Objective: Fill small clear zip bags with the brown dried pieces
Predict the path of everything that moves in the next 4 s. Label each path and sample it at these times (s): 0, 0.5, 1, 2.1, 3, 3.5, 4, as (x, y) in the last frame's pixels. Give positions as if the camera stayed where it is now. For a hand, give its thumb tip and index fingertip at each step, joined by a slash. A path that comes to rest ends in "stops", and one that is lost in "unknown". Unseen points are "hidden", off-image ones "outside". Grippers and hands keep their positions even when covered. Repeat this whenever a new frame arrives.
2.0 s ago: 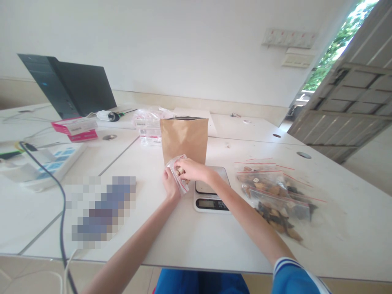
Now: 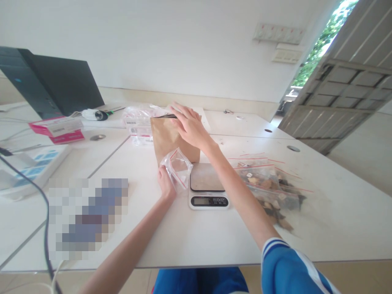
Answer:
small clear zip bag: (177, 167) (190, 165) (183, 168) (170, 188) (176, 195) stops
small clear zip bag: (275, 212) (275, 212) (275, 212) (274, 205) (191, 168) (194, 167) (196, 167)
left hand: (163, 163)/(169, 168) (174, 161)/(178, 166) (164, 164)/(170, 167) (179, 187)/(175, 184) (169, 155)/(179, 165) (179, 151)/(188, 163) (181, 161)/(179, 181)
right hand: (173, 120)/(168, 113) (194, 151)/(197, 147) (196, 197)/(199, 183) (278, 191)/(278, 193) (172, 160)/(177, 158) (181, 161)/(192, 165) (200, 149)/(212, 151)

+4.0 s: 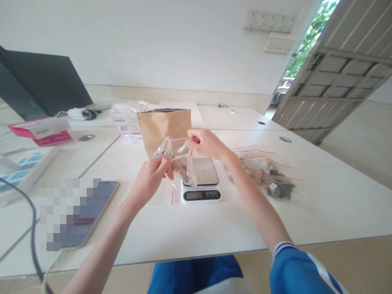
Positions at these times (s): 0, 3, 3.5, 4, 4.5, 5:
small clear zip bag: (178, 162) (169, 169) (169, 169) (168, 165) stops
handful of brown dried pieces: hidden (167, 173) (167, 169) (171, 153) (175, 160) (177, 155)
left hand: (168, 158)/(168, 178) (164, 168)/(167, 168) (165, 169)/(167, 168) (162, 163)/(167, 164) (163, 164)/(170, 162) unknown
right hand: (188, 144)/(199, 145) (163, 182)/(165, 171) (166, 178)/(168, 171) (163, 163)/(170, 157) (173, 171)/(174, 166) (176, 165)/(173, 159)

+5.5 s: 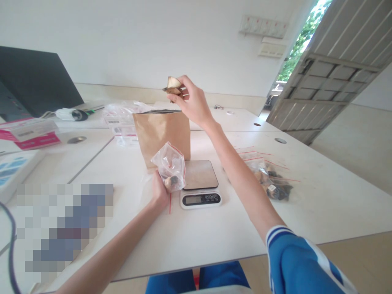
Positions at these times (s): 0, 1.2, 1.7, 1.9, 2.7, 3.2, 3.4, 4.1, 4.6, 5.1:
small clear zip bag: (170, 167) hidden (177, 178) (180, 184) (168, 174) (165, 170) (172, 157) (182, 155) (171, 160) (157, 173)
handful of brown dried pieces: (171, 182) hidden (174, 182) (178, 193) (173, 184) (169, 177) (170, 170) (181, 162) (172, 166) (180, 163)
right hand: (169, 97)/(170, 93) (160, 113)/(164, 125) (171, 129)/(167, 135) (183, 164)/(175, 171) (171, 192)/(170, 186) (170, 187)/(164, 180) (176, 174)/(169, 164) (182, 170)/(174, 157) (169, 175)/(161, 159) (182, 173)/(172, 165)

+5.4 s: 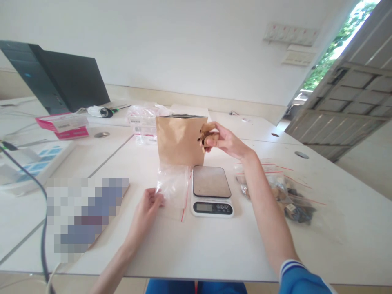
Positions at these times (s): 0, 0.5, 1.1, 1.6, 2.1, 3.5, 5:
small clear zip bag: (173, 185) (173, 187) (174, 187) (171, 183) (186, 187) (173, 191) (158, 194)
small clear zip bag: (251, 185) (251, 185) (251, 185) (251, 185) (251, 185) (258, 186) (216, 154)
handful of brown dried pieces: (208, 136) (187, 106) hidden hidden hidden hidden hidden
left hand: (164, 192)/(159, 192) (165, 193)/(161, 194) (163, 194)/(160, 194) (161, 194)/(160, 192) (164, 204)/(164, 191) (185, 210)/(188, 189) (215, 129)/(214, 140)
right hand: (205, 142)/(203, 131) (185, 114)/(181, 104) (181, 114)/(181, 120) (190, 159)/(192, 150) (203, 158)/(200, 152) (263, 176)/(259, 178) (211, 134)/(212, 144)

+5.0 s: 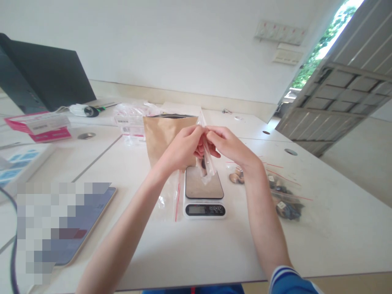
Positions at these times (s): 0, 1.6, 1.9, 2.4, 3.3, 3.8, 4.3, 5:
small clear zip bag: (205, 159) (173, 173) stops
handful of brown dried pieces: hidden hidden hidden hidden (174, 177) (178, 167) (183, 157) (184, 89)
left hand: (205, 130)/(204, 143) (163, 167)/(176, 164) (165, 170)/(178, 167) (164, 172)/(176, 168) (163, 173)/(177, 171) (163, 173)/(173, 167) unknown
right hand: (201, 136)/(202, 146) (179, 169)/(171, 171) (172, 184)/(169, 176) (172, 192)/(172, 179) (172, 183)/(166, 181) (173, 171)/(164, 162) (177, 156)/(170, 148) (180, 88)/(179, 73)

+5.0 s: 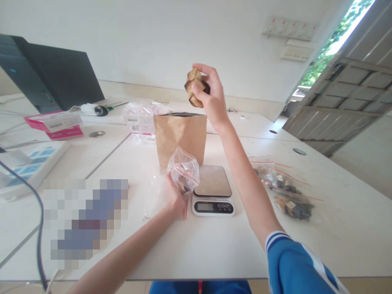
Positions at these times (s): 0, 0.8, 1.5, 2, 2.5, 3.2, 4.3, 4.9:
small clear zip bag: (184, 171) (182, 171) (189, 173) (191, 177) (193, 178) (169, 183) (170, 193) (172, 192)
handful of brown dried pieces: (183, 185) (181, 184) (187, 185) (190, 188) (193, 183) (204, 94) hidden hidden
left hand: (173, 171)/(182, 166) (172, 172)/(181, 166) (176, 169)/(188, 164) (176, 170)/(188, 168) (180, 168)/(190, 169) (156, 169)/(150, 156) (183, 198)/(184, 184) (181, 192)/(181, 184)
right hand: (192, 87)/(191, 72) (185, 113)/(173, 111) (187, 194)/(189, 185) (191, 202)/(196, 196) (197, 200)/(200, 194) (194, 96)/(198, 85) (228, 132)/(220, 134) (256, 158)/(253, 158)

